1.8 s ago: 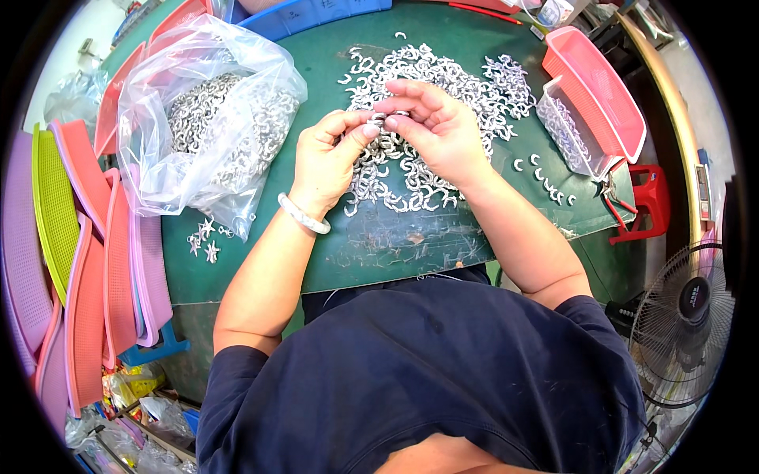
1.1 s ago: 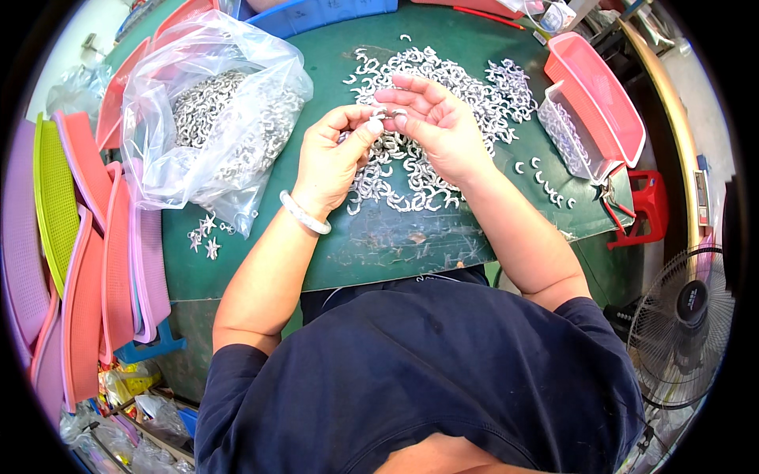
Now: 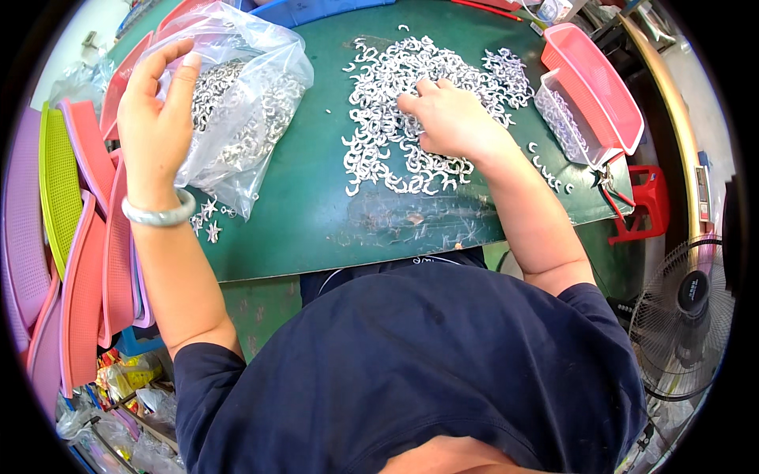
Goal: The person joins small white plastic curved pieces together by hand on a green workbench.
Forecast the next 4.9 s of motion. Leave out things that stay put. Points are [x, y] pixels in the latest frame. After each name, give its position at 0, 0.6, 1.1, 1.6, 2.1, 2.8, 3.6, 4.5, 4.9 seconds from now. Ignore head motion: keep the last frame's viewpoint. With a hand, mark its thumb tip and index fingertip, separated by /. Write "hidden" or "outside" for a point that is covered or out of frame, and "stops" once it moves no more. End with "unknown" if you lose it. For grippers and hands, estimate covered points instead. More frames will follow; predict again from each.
handful of white curved pieces: hidden [425, 84] [401, 109] [393, 114] [400, 111] [400, 115] [535, 98] [403, 107] [405, 106]
left hand: [193, 56]/[190, 47] [359, 115]/[363, 111] [381, 115]/[383, 105] [375, 113]/[376, 108] [363, 115]/[374, 105] [367, 110]/[369, 102] [353, 107]/[359, 106] [375, 115]/[388, 121] [372, 111]/[379, 116]
right hand: [431, 126]/[406, 106] [427, 80]/[423, 70] [408, 102]/[391, 94] [398, 110]/[384, 99] [406, 104]/[391, 92] [402, 99]/[395, 95] [536, 72]/[531, 72] [396, 84]/[385, 80] [409, 82]/[393, 80]

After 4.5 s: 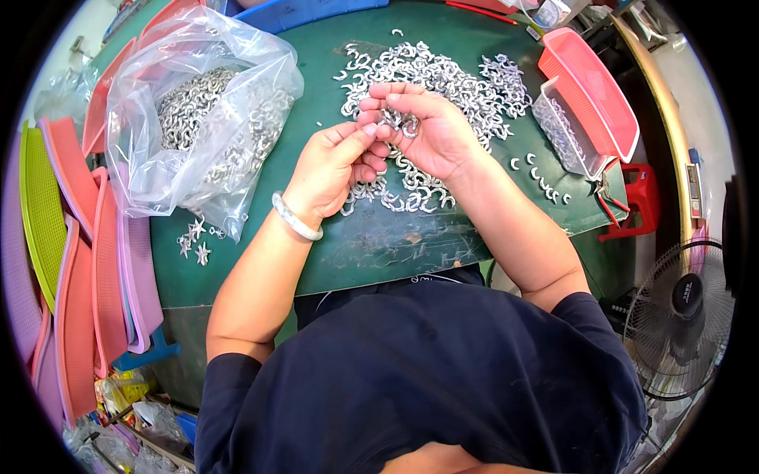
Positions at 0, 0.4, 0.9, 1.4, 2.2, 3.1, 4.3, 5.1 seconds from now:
handful of white curved pieces: [400, 121] [402, 120] [396, 117] [390, 122] [388, 121] [380, 138] [386, 141] [391, 125]
left hand: [370, 129]/[384, 135] [367, 125]/[374, 130] [350, 120]/[357, 121] [357, 117]/[365, 125] [398, 143]/[390, 143] [364, 133]/[355, 129] [376, 134]/[365, 132] [556, 84]/[543, 71]
right hand: [392, 96]/[381, 91] [406, 94]/[389, 91] [412, 86]/[382, 90] [405, 91]/[378, 96] [410, 91]/[375, 94] [377, 120]/[375, 118] [381, 114]/[373, 117] [377, 96]/[362, 99]

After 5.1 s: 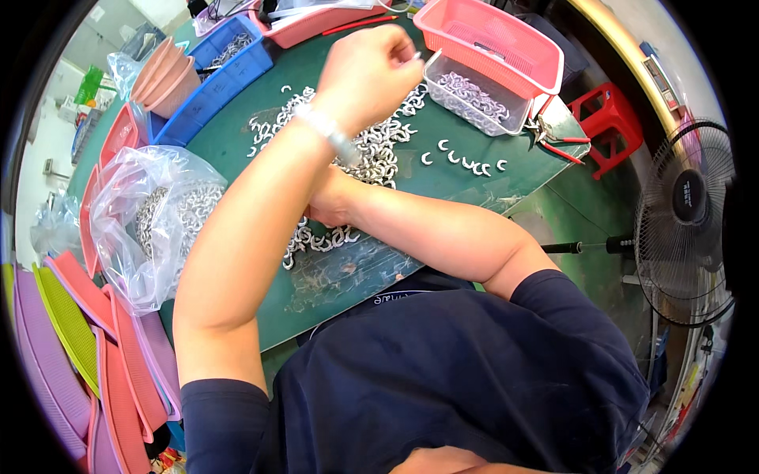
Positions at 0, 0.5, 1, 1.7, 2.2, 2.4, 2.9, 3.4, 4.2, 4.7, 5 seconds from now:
left hand: [414, 67]/[398, 61] [255, 142]/[257, 138] [293, 201]/[275, 187] [281, 197]/[273, 198] [292, 201]/[282, 189] [290, 198]/[282, 191] [308, 195]/[302, 189] [300, 200]/[295, 195] [308, 195]/[299, 195] [289, 185]/[281, 178] [279, 184]/[278, 179]
right hand: [265, 169]/[258, 175] [293, 137]/[277, 158] [293, 146]/[271, 165] [292, 146]/[273, 165] [296, 143]/[276, 161] [295, 144]/[277, 160] [296, 144]/[276, 157] [295, 146]/[279, 158] [300, 141]/[277, 153] [289, 154]/[268, 160] [290, 162]/[270, 159]

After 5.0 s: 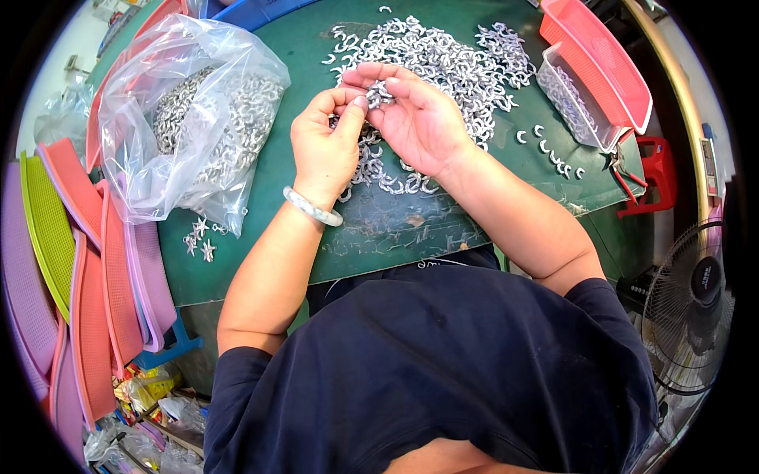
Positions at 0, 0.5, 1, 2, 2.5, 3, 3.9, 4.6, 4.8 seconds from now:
handful of white curved pieces: [378, 94] [376, 97] [374, 97] [376, 100] [374, 108] [378, 107] [378, 115] [321, 123] hidden
left hand: [364, 101]/[362, 96] [364, 105]/[361, 95] [335, 95]/[342, 101] [370, 103]/[366, 88] [345, 94]/[348, 97] [331, 95]/[346, 94] [366, 107]/[362, 95] [315, 98]/[333, 84] [348, 97]/[353, 95]
right hand: [391, 80]/[367, 69] [385, 94]/[363, 74] [383, 97]/[364, 75] [379, 87]/[366, 76] [377, 88]/[362, 83] [383, 82]/[379, 83] [386, 77]/[362, 82] [397, 64]/[367, 70] [404, 61]/[371, 62]

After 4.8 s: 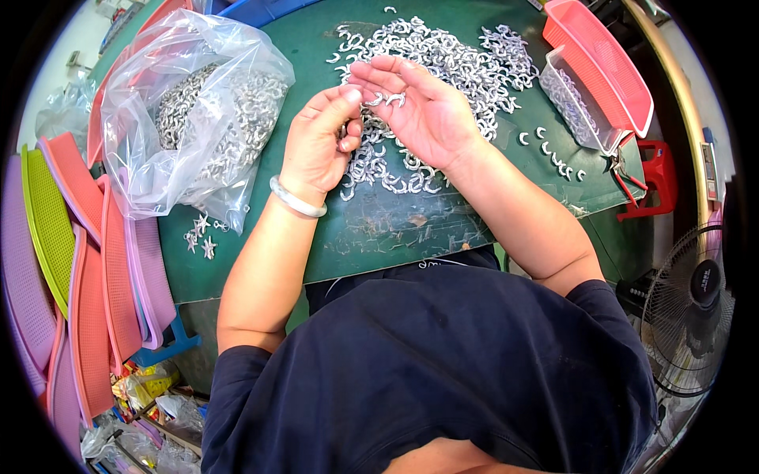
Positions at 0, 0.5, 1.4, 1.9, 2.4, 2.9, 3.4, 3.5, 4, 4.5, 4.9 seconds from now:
handful of white curved pieces: hidden hidden [341, 136] [144, 82] hidden hidden hidden hidden hidden hidden hidden
handful of white curved pieces: hidden hidden hidden hidden hidden [391, 73] [407, 79] [399, 85] [395, 94] [391, 101] [393, 102]
left hand: [352, 96]/[357, 94] [349, 96]/[358, 99] [341, 93]/[356, 112] [141, 36]/[157, 45] [195, 67]/[186, 56] [339, 143]/[336, 121] [366, 104]/[364, 95] [365, 99]/[365, 90] [352, 101]/[359, 88] [329, 91]/[341, 94] [316, 90]/[333, 89]
right hand: [408, 61]/[376, 62] [410, 60]/[375, 56] [408, 56]/[417, 25] [388, 118]/[360, 82] [391, 96]/[362, 84] [400, 79]/[386, 69] [417, 54]/[400, 57] [407, 54]/[388, 66] [408, 63]/[383, 71] [401, 67]/[371, 79] [402, 64]/[364, 77]

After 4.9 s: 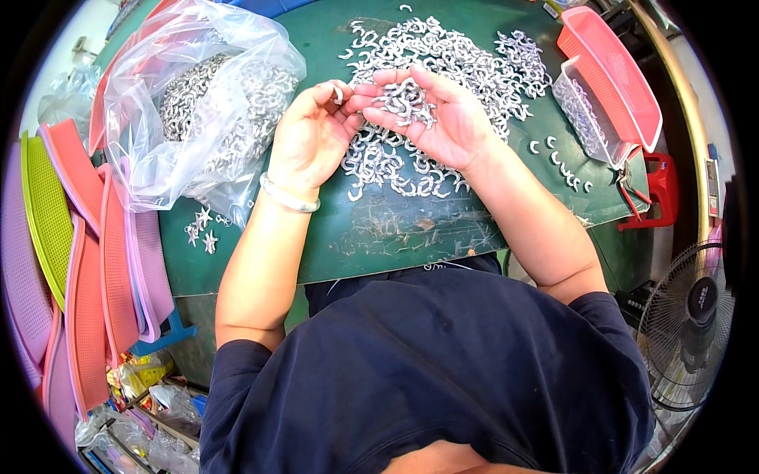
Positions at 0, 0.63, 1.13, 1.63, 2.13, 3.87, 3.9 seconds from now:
handful of white curved pieces: [407, 103] [402, 109] [405, 108] [405, 112] [404, 116] stops
left hand: [328, 86]/[345, 86] [367, 99]/[373, 95] [359, 101]/[371, 93] [364, 96]/[369, 85] [371, 99]/[370, 100] [381, 113]/[379, 114] [381, 111]/[378, 113]
right hand: [418, 64]/[378, 76] [404, 80]/[377, 81] [404, 87]/[379, 74] [404, 88]/[379, 78] [401, 91]/[374, 85] [397, 88]/[372, 95] [397, 87]/[372, 95]

